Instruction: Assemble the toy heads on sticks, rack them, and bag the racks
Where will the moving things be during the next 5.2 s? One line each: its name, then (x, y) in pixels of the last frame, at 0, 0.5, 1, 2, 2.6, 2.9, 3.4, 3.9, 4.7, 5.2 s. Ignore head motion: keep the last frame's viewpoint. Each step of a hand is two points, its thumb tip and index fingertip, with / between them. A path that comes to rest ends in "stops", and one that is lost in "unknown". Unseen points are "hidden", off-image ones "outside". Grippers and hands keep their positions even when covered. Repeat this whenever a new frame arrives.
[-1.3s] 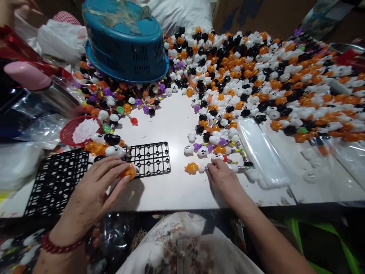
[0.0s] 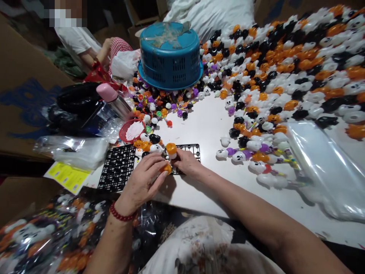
black plastic grid rack with toy heads: (180, 158) (179, 156) (178, 155) (197, 176) (199, 179) (197, 181) (197, 178) stops
orange pumpkin head on a stick: (172, 151) (170, 156) (168, 158) (188, 172) (186, 170) (186, 171) hidden hidden hidden hidden
white ghost head stick with purple collar: (223, 154) (223, 154) (223, 154) hidden (198, 159) (185, 163) (189, 165) (189, 166) hidden hidden
white ghost head stick with purple collar: (240, 158) (240, 158) (240, 158) (240, 158) (240, 158) (240, 158) (240, 158) (233, 154) (192, 155) (186, 153)
left hand: (164, 173)/(171, 164) (164, 172)/(169, 163) (164, 171)/(167, 156) (182, 188)/(190, 168) (180, 181)/(188, 164) (178, 178)/(188, 165) (180, 176)/(185, 165) (181, 174)/(186, 164) (181, 172)/(188, 162) (179, 169)/(186, 153)

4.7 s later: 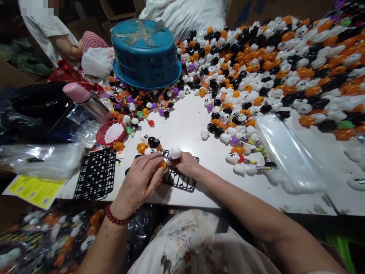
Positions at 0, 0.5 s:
left hand: (160, 171)/(165, 160) (158, 168)/(163, 152)

